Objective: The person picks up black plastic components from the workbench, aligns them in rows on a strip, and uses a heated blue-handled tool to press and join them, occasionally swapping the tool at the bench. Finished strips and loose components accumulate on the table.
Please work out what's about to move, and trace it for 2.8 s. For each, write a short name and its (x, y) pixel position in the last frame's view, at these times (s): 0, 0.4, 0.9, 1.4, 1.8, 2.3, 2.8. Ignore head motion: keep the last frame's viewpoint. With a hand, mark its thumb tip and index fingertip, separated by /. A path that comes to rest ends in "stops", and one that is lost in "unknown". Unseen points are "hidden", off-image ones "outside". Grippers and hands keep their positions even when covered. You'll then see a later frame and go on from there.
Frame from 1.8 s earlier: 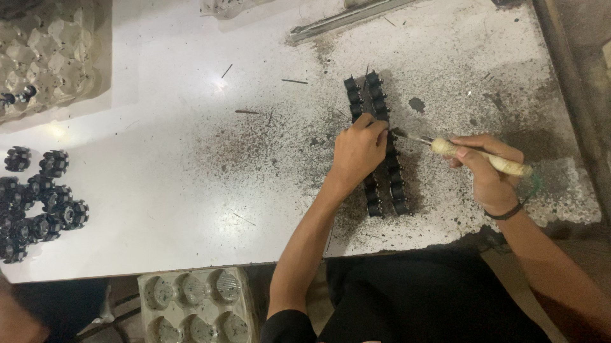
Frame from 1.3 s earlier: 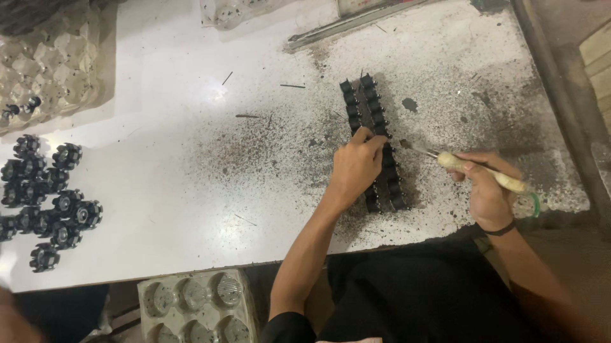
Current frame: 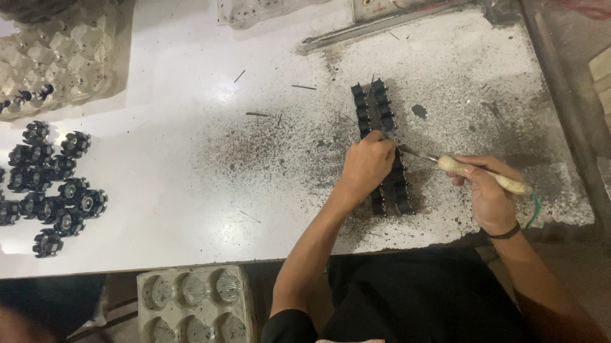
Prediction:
cream-handled soldering iron: (462, 169) (464, 173) (464, 170) (471, 170) (469, 188) (469, 183) (470, 181)
left hand: (390, 150)/(394, 146) (391, 153)/(392, 149) (388, 149)/(391, 144) (388, 145)/(386, 142) (390, 166)/(394, 158) stops
right hand: (470, 169)/(462, 160) (472, 171)/(463, 163) (468, 170)/(460, 162) (481, 165)/(470, 160) (473, 185)/(467, 178) (478, 182)/(467, 175) (479, 182)/(469, 175)

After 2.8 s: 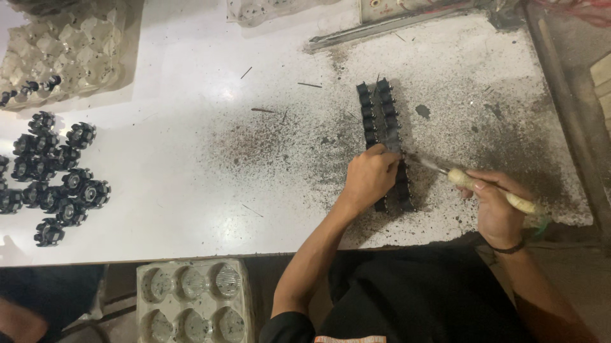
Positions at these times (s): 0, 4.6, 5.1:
cream-handled soldering iron: (471, 183) (479, 178) (479, 208)
right hand: (480, 184)/(470, 177) (493, 177)/(482, 171) (487, 211)/(478, 200)

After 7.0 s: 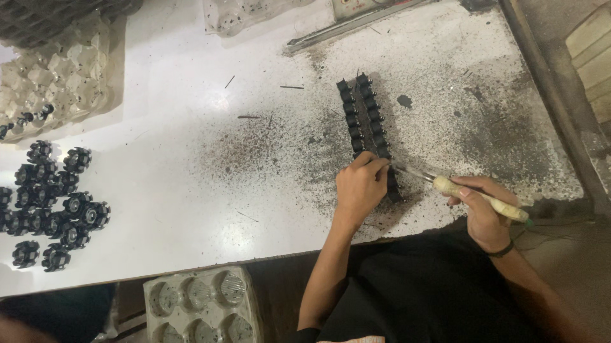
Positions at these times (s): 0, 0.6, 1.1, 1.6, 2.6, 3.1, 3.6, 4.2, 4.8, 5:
cream-handled soldering iron: (458, 191) (475, 188) (466, 202) (465, 199) (468, 200) (467, 202) (465, 203) (473, 218) stops
left hand: (385, 166)/(387, 163) (381, 166)/(381, 162) (388, 181)/(391, 178) (389, 180)/(393, 175) (388, 183)/(390, 180) (389, 180)/(392, 177) (388, 179)/(390, 175) (385, 204)/(394, 189) (393, 201)/(398, 193) (393, 200)/(397, 192)
right hand: (464, 188)/(457, 179) (484, 188)/(473, 181) (475, 201)/(464, 192) (473, 198)/(461, 190) (477, 197)/(465, 192) (479, 198)/(468, 191) (477, 199)/(468, 197) (486, 216)/(473, 208) (483, 217)/(470, 212) (486, 219)/(473, 213)

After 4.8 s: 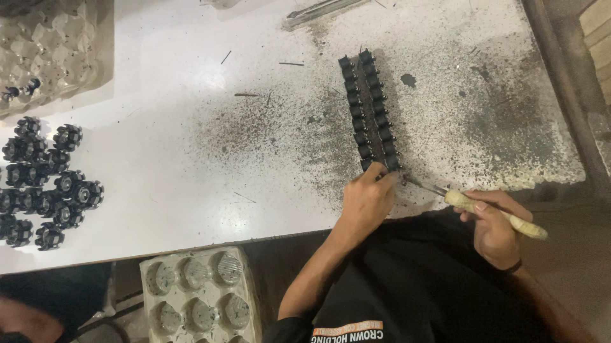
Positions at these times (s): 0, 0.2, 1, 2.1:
cream-handled soldering iron: (472, 205) (475, 205) (474, 203) outside
left hand: (392, 184)/(398, 175) (393, 183)/(397, 175) (394, 179)/(396, 173) (292, 201)/(292, 196)
right hand: (482, 202)/(469, 196) (485, 203)/(472, 197) (484, 203)/(471, 193) outside

